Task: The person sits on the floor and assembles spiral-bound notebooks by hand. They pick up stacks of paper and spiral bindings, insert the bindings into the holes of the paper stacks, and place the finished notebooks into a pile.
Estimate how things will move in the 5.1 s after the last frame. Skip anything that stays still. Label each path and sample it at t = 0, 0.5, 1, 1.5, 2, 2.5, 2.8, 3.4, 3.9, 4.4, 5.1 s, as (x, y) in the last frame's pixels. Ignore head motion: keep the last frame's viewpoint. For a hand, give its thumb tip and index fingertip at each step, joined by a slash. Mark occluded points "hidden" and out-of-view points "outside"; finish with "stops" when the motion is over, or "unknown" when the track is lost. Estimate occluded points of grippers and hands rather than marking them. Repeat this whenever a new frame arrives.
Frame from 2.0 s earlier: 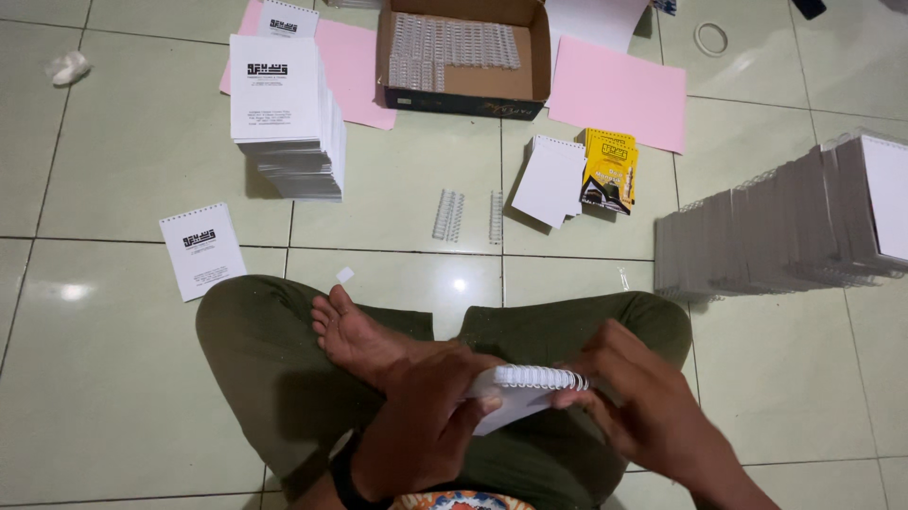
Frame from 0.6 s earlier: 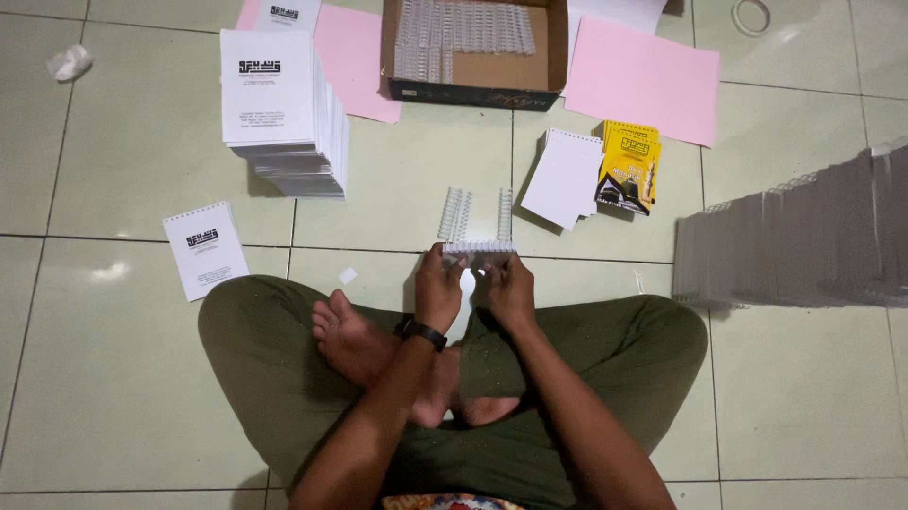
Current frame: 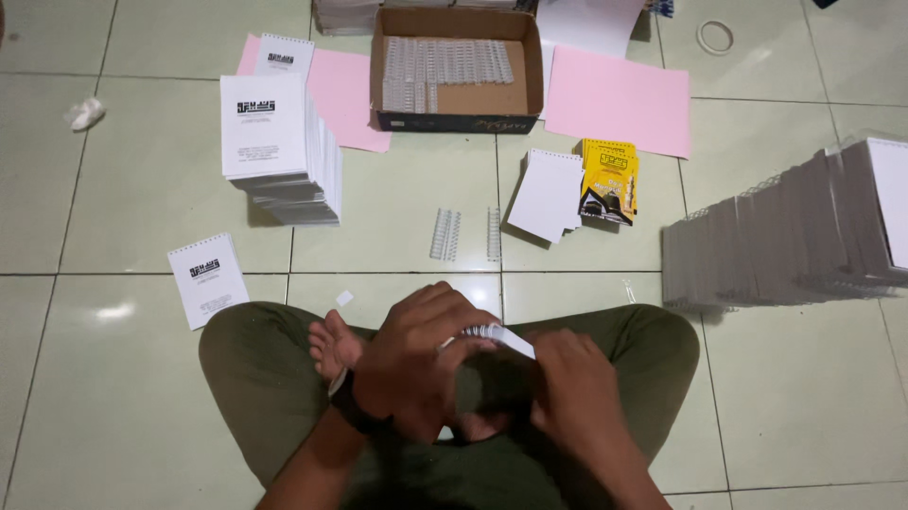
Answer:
white spiral-bound notebook: (499, 344) (569, 377) outside outside outside outside outside outside outside outside outside
left hand: (487, 343)/(493, 335) (556, 341)/(558, 345) (573, 323)/(580, 328) (565, 359)/(552, 363) (566, 360)/(554, 361) (568, 358)/(556, 363) (568, 357)/(557, 363) (567, 354)/(557, 358) (568, 349)/(558, 354) (565, 346)/(556, 351) (164, 306)/(153, 295)
right hand: (544, 394)/(536, 360) (579, 397)/(578, 373) outside outside outside outside outside outside/(900, 123) outside/(879, 134) (885, 141)/(864, 96) (454, 277)/(450, 270)

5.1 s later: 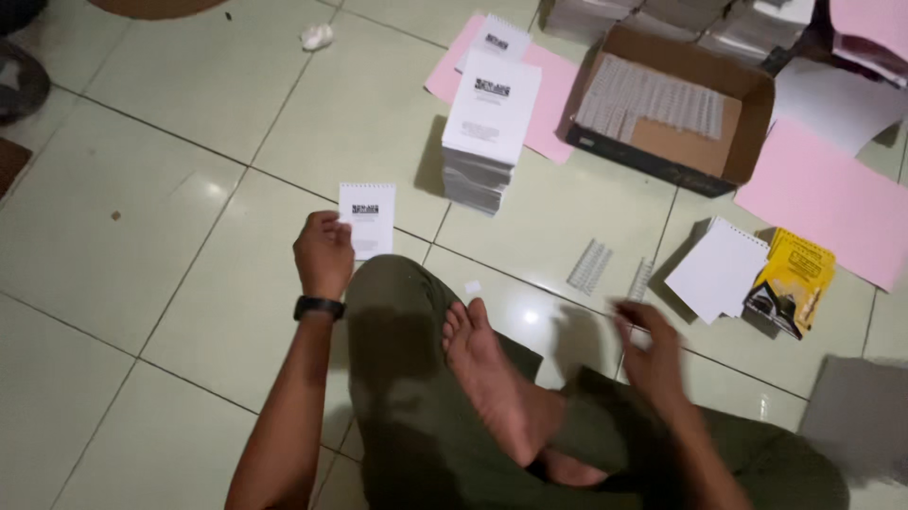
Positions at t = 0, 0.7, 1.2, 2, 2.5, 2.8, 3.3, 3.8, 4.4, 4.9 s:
punched paper stack with printed logo: (367, 220) (366, 213) (468, 215) (623, 308) (624, 305) (624, 301) (622, 332) (622, 325) (624, 317) (626, 326)
yellow printed cover sheet: (790, 283) (790, 283) (790, 283) (790, 283) (790, 283) (790, 283) (790, 283) (790, 283) (802, 278) (813, 282)
left hand: (346, 227)/(342, 214) (351, 233)/(331, 213) (450, 216)/(432, 183) (605, 308)/(597, 276) (613, 309)/(606, 284) (603, 306)/(599, 286) (620, 330)/(610, 302) (617, 320)/(614, 301) stops
right hand: (614, 311)/(610, 303) (380, 219)/(390, 219) (498, 233)/(506, 216) (634, 323)/(638, 317) (632, 322)/(634, 320) (627, 333)/(633, 324) (634, 347)/(638, 339) (742, 326)/(778, 308) (793, 318)/(790, 315) (840, 319)/(829, 316)

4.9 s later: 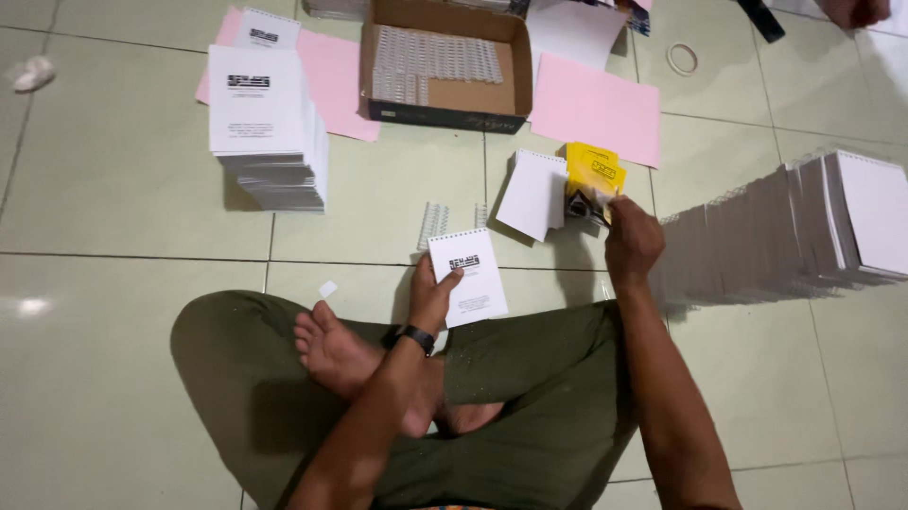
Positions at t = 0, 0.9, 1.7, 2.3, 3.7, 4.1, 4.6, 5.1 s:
punched paper stack with printed logo: (468, 276) (453, 286) (460, 281) (457, 279) (465, 266) (465, 273) (452, 276) (377, 325)
yellow printed cover sheet: (594, 184) (458, 281) (463, 278) (489, 273) hidden hidden hidden hidden
blank white cover sheet: (532, 194) (532, 194) (536, 190) (454, 269) (464, 269) (463, 275) (450, 279) (377, 326)
left hand: (461, 270)/(450, 257) (447, 268)/(440, 260) (453, 263)/(445, 255) (455, 265)/(433, 243) (453, 267)/(439, 254) (460, 268)/(431, 254) (446, 267)/(419, 254) (363, 314)/(331, 294)
right hand: (614, 207)/(606, 207) (506, 280)/(506, 254) (536, 224)/(531, 218) (479, 291)/(496, 244) (475, 275)/(481, 272) (475, 290)/(493, 255) (465, 287)/(476, 256) (445, 237)/(464, 221)

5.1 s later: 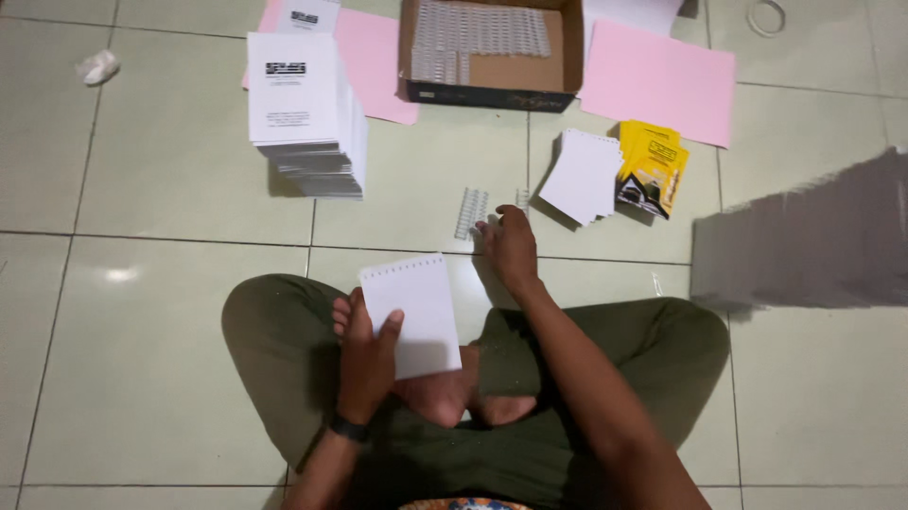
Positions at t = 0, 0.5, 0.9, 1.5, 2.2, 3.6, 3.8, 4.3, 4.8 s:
punched paper stack with printed logo: (411, 316) (411, 351) (392, 352) (420, 356) (380, 336) (390, 338) (388, 343) (381, 339) (434, 366)
blank white cover sheet: (411, 316) (411, 353) (392, 353) (420, 358) (380, 338) (390, 339) (388, 345) (381, 340) (434, 367)
white wire spiral binding: (480, 213) (476, 215) (501, 178) (485, 195) (471, 126) (483, 141) (447, 179) (477, 151) (483, 265)
white wire spiral binding: (474, 213) (470, 214) (497, 175) (477, 196) (467, 125) hidden (418, 208) stops
left hand: (396, 306)/(366, 282) (393, 344)/(364, 305) (376, 345)/(347, 295) (400, 349)/(392, 322) (359, 328)/(337, 284) (369, 329)/(340, 284) (369, 332)/(337, 288) (361, 332)/(333, 287) (410, 354)/(413, 331)
right hand: (484, 224)/(505, 207) (491, 231)/(490, 221) (500, 205)/(510, 185) (510, 219)/(512, 200) (469, 152)/(484, 114) (471, 150)/(477, 140) (439, 203)/(482, 165) (485, 161)/(489, 144) (482, 273)/(479, 249)

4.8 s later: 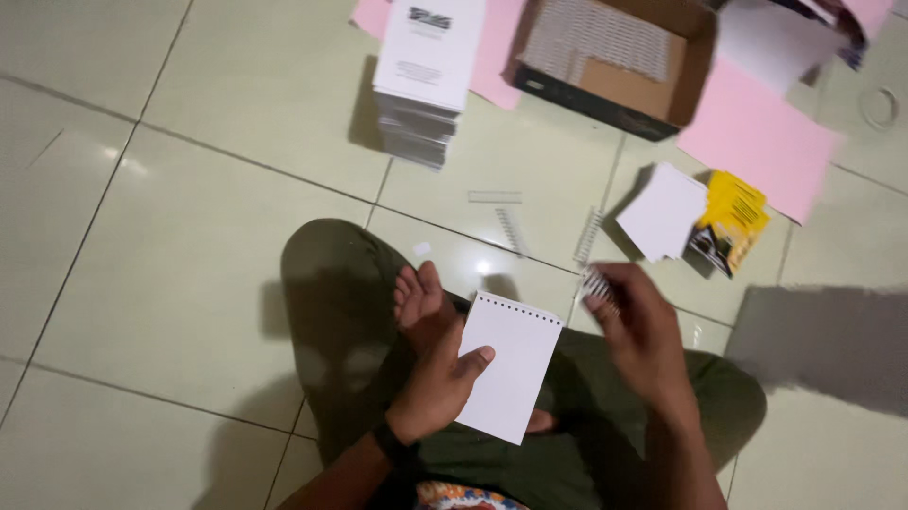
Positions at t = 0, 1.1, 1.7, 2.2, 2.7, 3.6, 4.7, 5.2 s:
punched paper stack with printed logo: (506, 367) (579, 489) (585, 500) (588, 490) (603, 495) (609, 498) (608, 499) (616, 501)
blank white cover sheet: (506, 368) (579, 491) (585, 500) (588, 490) (602, 498) outside stops
white wire spiral binding: (596, 285) (624, 423) (626, 434) (640, 444) (657, 468) (674, 497) (670, 507) (683, 501)
left hand: (486, 349)/(490, 326) (575, 471)/(559, 452) (570, 486)/(565, 460) (576, 480)/(597, 438) (575, 487)/(606, 445) (560, 491)/(613, 451) (595, 497)/(600, 457) (569, 481)/(606, 468)
right hand: (592, 292)/(593, 266) (604, 442)/(608, 417) (605, 444)/(604, 440) (616, 445)/(618, 439) (644, 472)/(630, 450) outside/(649, 476) outside/(658, 483) outside/(664, 479)

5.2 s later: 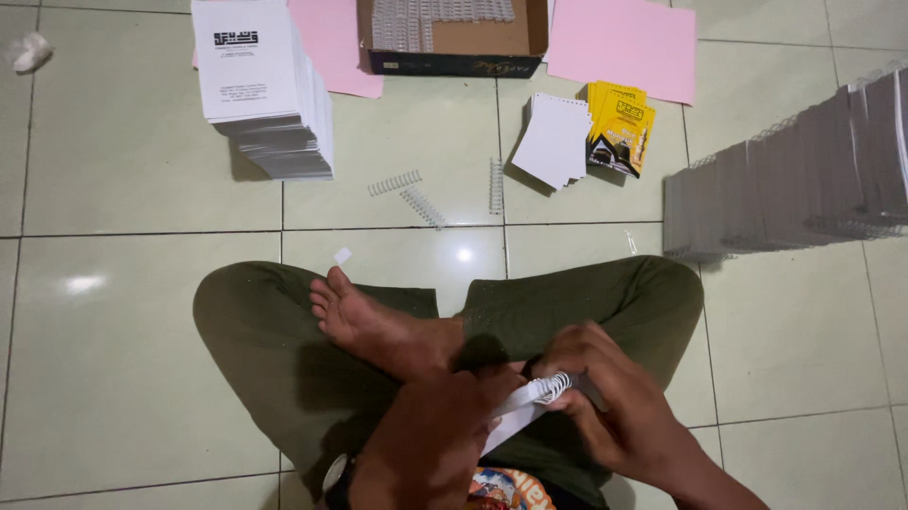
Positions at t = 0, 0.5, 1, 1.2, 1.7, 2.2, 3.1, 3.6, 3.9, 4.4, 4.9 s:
punched paper stack with printed logo: (519, 411) (529, 415) (524, 407) (533, 415) (537, 413) (523, 412) (506, 396) (503, 386) (489, 369) (492, 385) (515, 404)
blank white cover sheet: (515, 422) (523, 419) (517, 412) (527, 418) (530, 418) (515, 424) (507, 400) (503, 389) (489, 372) (492, 388) (511, 415)
white wire spiral binding: (555, 385) (563, 404) (556, 399) (563, 410) (568, 416) (556, 393) (541, 362) (531, 345) (522, 327) (528, 344) (548, 380)
left hand: (491, 412)/(520, 387) (500, 433)/(531, 393) (494, 438)/(528, 391) (512, 447)/(533, 394) (506, 442)/(527, 399) (498, 423)/(526, 401) (482, 400)/(511, 369) (475, 387)/(497, 349) (467, 363)/(491, 323) (464, 380)/(481, 333) (466, 414)/(501, 371)
right hand: (558, 397)/(540, 373) (571, 403)/(557, 384) (565, 407)/(548, 384) (567, 412)/(550, 393) (580, 406)/(556, 391) (567, 397)/(551, 381) (543, 376)/(550, 363) (542, 355)/(553, 350) (534, 339)/(539, 334) (539, 366)/(547, 352) (563, 394)/(556, 377)

